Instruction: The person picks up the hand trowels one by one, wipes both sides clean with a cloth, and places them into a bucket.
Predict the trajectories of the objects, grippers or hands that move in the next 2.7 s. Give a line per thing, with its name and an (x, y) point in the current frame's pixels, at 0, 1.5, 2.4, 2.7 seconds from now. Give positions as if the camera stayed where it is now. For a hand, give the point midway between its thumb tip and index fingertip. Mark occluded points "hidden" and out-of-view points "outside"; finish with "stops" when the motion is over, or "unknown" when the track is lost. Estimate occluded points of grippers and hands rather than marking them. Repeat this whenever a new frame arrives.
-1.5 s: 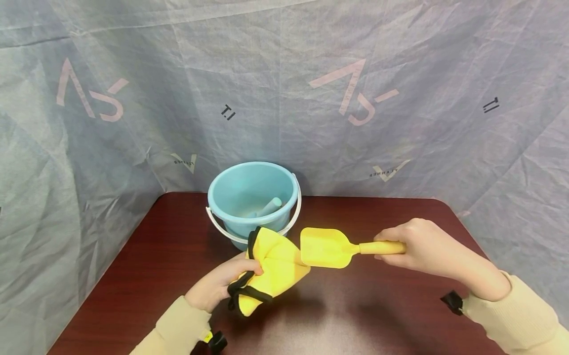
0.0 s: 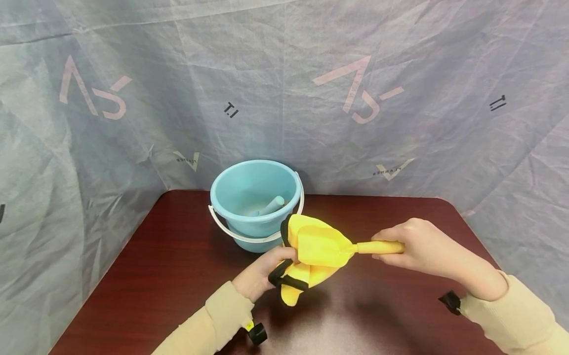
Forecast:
yellow cloth with black trim: (306, 266) (275, 260) (257, 266) hidden
left hand: (308, 261) (275, 266) (253, 271) unknown

